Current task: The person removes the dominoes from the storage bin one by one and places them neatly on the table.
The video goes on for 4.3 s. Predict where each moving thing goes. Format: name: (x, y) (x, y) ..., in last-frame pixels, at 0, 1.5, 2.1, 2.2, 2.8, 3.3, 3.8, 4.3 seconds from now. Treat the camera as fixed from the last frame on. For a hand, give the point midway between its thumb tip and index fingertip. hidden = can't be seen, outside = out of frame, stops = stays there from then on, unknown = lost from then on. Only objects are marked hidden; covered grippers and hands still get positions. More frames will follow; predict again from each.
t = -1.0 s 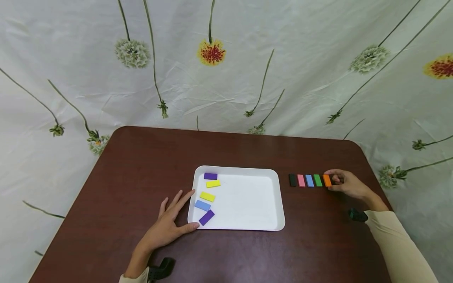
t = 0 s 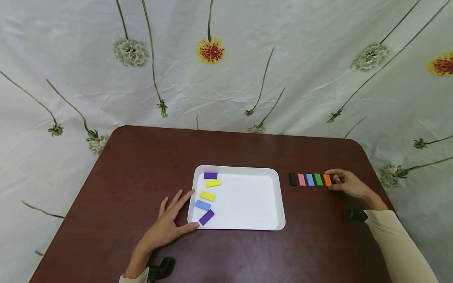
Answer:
right hand: (317, 180) (297, 171) (270, 170) (265, 171) (234, 181) (209, 190) (199, 196) (199, 196)

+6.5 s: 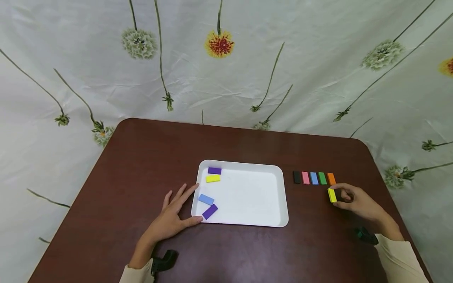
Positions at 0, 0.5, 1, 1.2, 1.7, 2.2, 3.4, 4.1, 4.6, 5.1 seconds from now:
right hand: (321, 196) (325, 196) (326, 195) (325, 196) (326, 196) (323, 187) (236, 164) (210, 169) (205, 177) (205, 178)

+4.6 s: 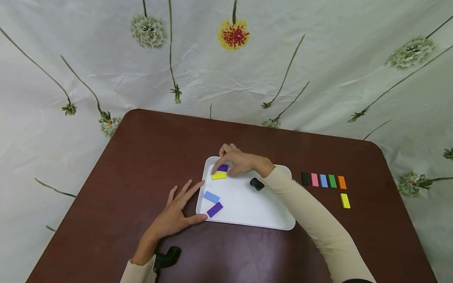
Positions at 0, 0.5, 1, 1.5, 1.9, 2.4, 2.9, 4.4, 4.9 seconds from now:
yellow domino: (219, 175) (219, 175) (221, 178) (225, 174) (261, 169) (312, 186) (334, 198) (338, 199) (339, 201)
right hand: (211, 174) (212, 175) (212, 179) (217, 175) (252, 169) (303, 186) (323, 197) (327, 198) (303, 184)

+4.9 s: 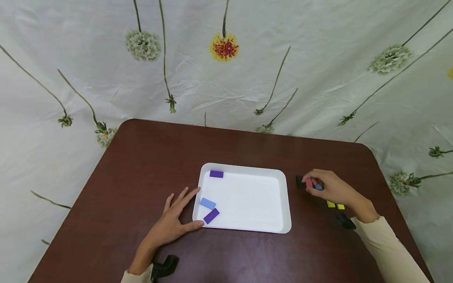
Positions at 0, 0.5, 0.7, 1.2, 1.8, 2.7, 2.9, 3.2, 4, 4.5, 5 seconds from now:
purple domino: (217, 174) (217, 174) (217, 174) (217, 174) (216, 174) (221, 175) (232, 175) (252, 174) (308, 192) (320, 200) (321, 200)
right hand: (296, 187) (262, 174) (247, 173) (214, 172) (207, 176) (211, 177) (222, 176) (243, 175) (300, 192) (309, 200) (310, 200)

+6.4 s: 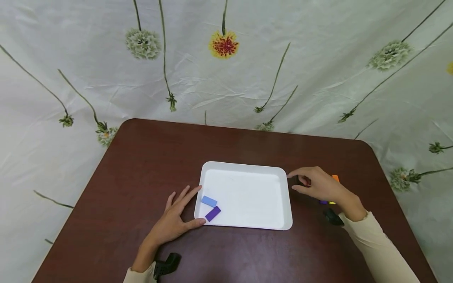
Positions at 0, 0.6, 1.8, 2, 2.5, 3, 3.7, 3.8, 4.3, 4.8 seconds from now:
light blue domino: (209, 201) (209, 201) (209, 202) (211, 201) (231, 184) (290, 181) (314, 194) stops
right hand: (281, 183) (218, 189) (202, 202) (203, 201) (221, 184) (280, 183) (304, 196) stops

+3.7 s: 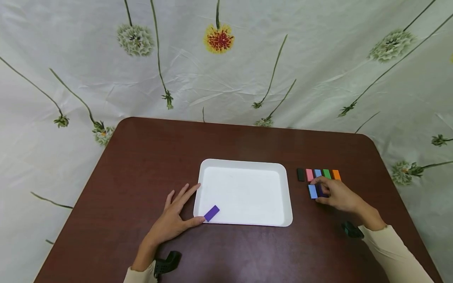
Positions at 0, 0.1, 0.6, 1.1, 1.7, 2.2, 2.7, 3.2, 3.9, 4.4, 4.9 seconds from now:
purple domino: (212, 213) (212, 213) (212, 213) (212, 213) (212, 213) (212, 213) (211, 213) (221, 203) (221, 201) (227, 194) (273, 180)
right hand: (304, 192) (304, 191) (304, 191) (302, 190) (254, 187) (217, 198) (203, 212) (214, 200) (213, 201) (218, 196) (264, 181)

